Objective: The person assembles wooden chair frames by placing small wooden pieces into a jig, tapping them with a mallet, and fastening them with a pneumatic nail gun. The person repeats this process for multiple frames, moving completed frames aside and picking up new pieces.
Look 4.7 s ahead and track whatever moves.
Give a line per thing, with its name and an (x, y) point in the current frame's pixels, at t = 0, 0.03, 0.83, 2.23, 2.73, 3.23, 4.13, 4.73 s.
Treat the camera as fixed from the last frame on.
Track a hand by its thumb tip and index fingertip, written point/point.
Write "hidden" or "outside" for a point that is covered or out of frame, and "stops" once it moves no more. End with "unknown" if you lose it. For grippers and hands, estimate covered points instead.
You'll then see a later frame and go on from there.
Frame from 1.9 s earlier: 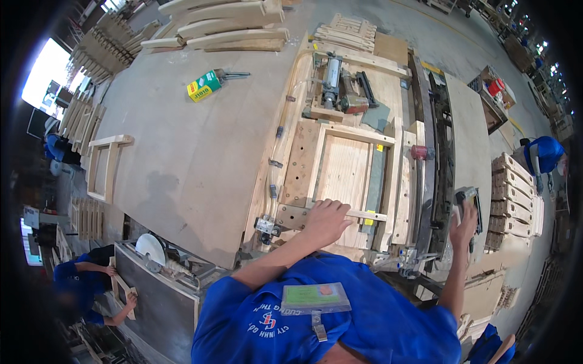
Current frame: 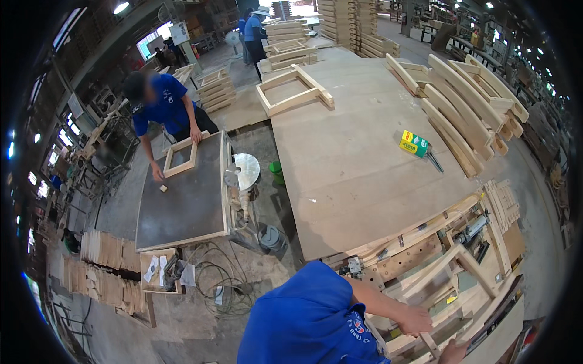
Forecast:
wooden chair side frame: (451, 305) (463, 300) (366, 169) hidden (371, 169) stops
wooden chair side frame: hidden hidden hidden outside outside outside (429, 303) (429, 300)
left hand: (415, 338)/(423, 331) (418, 337)/(426, 330) (375, 210)/(374, 198) (389, 341)/(396, 337) outside outside (394, 308)/(397, 304) (391, 308)/(397, 303)
right hand: (454, 334)/(463, 341) (457, 336)/(466, 343) (424, 342)/(436, 336) outside outside outside (431, 328)/(431, 337) (388, 322)/(404, 319)

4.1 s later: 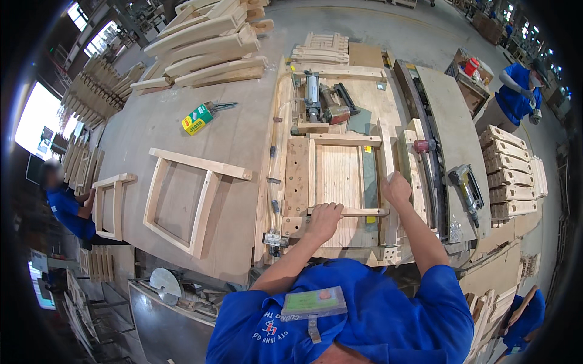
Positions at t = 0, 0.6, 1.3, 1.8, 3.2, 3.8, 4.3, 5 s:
red-headed mallet: (424, 159) (424, 159) (424, 159) (415, 158) (456, 70) (363, 114) (409, 145) (410, 141)
left hand: (342, 216)/(339, 211) (340, 219)/(337, 212) (362, 203)/(360, 200) (359, 194)/(356, 196) (359, 197)/(355, 199) (360, 198)/(356, 199) (374, 204)/(367, 208) (376, 209)/(369, 212)
right hand: (384, 178)/(394, 178) (354, 225)/(359, 208) (431, 240)/(444, 229) (419, 200)/(429, 188) (414, 145)/(396, 151) (375, 152)/(379, 161) (417, 182)/(424, 171) (469, 200)/(476, 186)

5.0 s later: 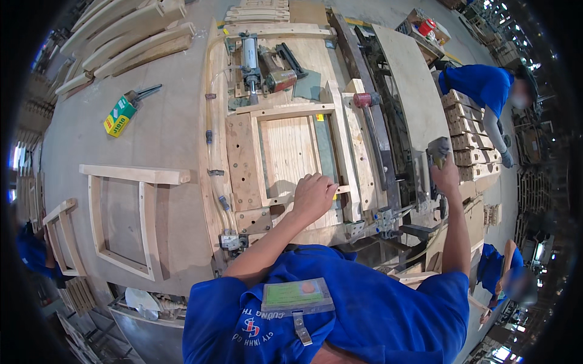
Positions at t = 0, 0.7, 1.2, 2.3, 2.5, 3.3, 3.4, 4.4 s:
pneumatic nail gun with yellow body: (439, 157) (368, 197) (370, 175) (297, 102) (272, 104) (287, 165) (285, 185) (398, 168)
left hand: (336, 186)/(328, 189) (364, 216)/(357, 221) (364, 196)/(356, 202) (314, 122)/(312, 123) (295, 118)/(296, 120) (314, 173)/(321, 172) (314, 187)/(321, 186) (244, 221)/(241, 214)
right hand: (434, 165)/(441, 151) (361, 207)/(363, 202) (362, 186)/(363, 180) (305, 117)/(305, 109) (279, 118)/(285, 104) (298, 177)/(288, 164) (296, 195)/(284, 181) (395, 182)/(395, 171)

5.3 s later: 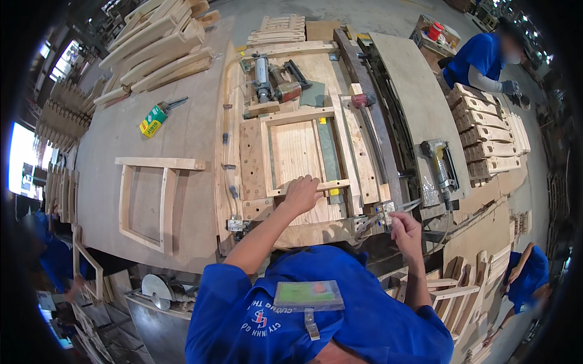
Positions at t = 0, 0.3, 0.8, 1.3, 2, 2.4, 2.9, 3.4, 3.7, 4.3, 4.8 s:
wooden chair side frame: (308, 152) (309, 150) (298, 121) (147, 177) (147, 182) (145, 183) (157, 185) hidden hidden hidden (137, 189)
wooden chair side frame: (442, 305) (442, 305) (442, 305) (442, 305) (442, 305) (442, 305) (442, 305) (442, 305) (489, 326) hidden (368, 199)
left hand: (322, 196)/(317, 184) (326, 192)/(321, 182) (331, 174)/(318, 161) (181, 178)/(170, 177) (173, 185)/(161, 187) (173, 184)/(162, 184) (168, 176)/(150, 169) (223, 165)/(201, 144) (225, 172)/(199, 157) (290, 143)/(286, 128) (348, 240)/(351, 218)
right hand: (390, 224)/(388, 217) (396, 218)/(393, 213) (416, 180)/(411, 174) (382, 185)/(379, 181) (360, 203)/(358, 196) (339, 222)/(339, 215) (340, 233)/(341, 223) (452, 296)/(458, 294) (463, 311)/(468, 310) (494, 312)/(499, 317) (429, 176)/(446, 172)

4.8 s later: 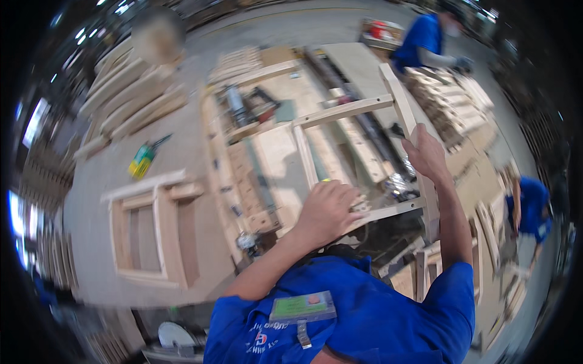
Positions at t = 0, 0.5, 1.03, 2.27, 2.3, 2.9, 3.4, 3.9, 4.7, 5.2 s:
red-headed mallet: (341, 98) (341, 98) (341, 98) (341, 98) (341, 98) (337, 113) (357, 96) (344, 159) (294, 55) (292, 100)
wooden chair side frame: (364, 159) (296, 142) (286, 150) (291, 152) (291, 154) (290, 155) (289, 157) (287, 158) (285, 161) (291, 159)
left hand: (357, 212)/(353, 191) (322, 186)/(315, 181) (309, 196)/(300, 194) (308, 178)/(306, 175) (310, 177)/(307, 176) (309, 175)/(304, 176) (308, 175)/(304, 177) (310, 174)/(306, 176) (309, 176)/(305, 178) (309, 178)/(305, 180)
right hand: (405, 140)/(417, 133) (332, 128)/(342, 119) (318, 146)/(326, 139) (385, 184)/(390, 169) (394, 184)/(400, 170) (351, 145)/(354, 132) (374, 138)/(370, 144) (367, 196)/(367, 200) (303, 106)/(305, 118) (316, 129)/(323, 137)

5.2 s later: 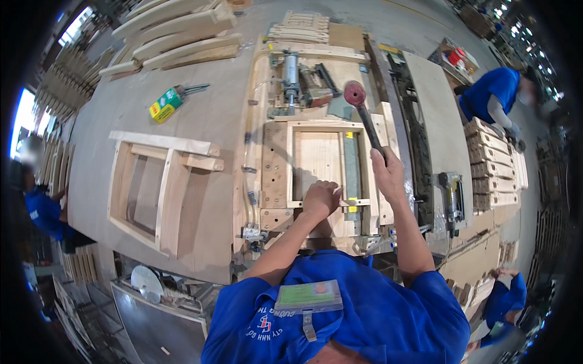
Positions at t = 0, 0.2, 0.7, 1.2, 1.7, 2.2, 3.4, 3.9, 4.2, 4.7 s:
pneumatic nail gun with yellow body: (452, 198) (452, 198) (449, 187) (453, 202) (389, 209) (392, 193) (377, 123) (314, 119) (298, 117) (309, 154)
red-headed mallet: (360, 106) (398, 130) (399, 137) stops
left hand: (339, 190)/(334, 189) (340, 190)/(336, 189) (336, 191)/(333, 191) (359, 216)/(357, 213) (381, 227)/(369, 236) (382, 214)/(374, 223) (377, 152)/(371, 157) (331, 133)/(330, 137) (321, 129)/(323, 131) (336, 167)/(343, 168)
right hand: (372, 151)/(374, 160) (400, 164)/(405, 169) (438, 187)/(449, 179) (447, 201)/(449, 202) (380, 218)/(384, 214) (384, 203)/(387, 196) (369, 131)/(378, 131) (323, 131)/(324, 119) (310, 127)/(304, 114) (323, 165)/(316, 153)

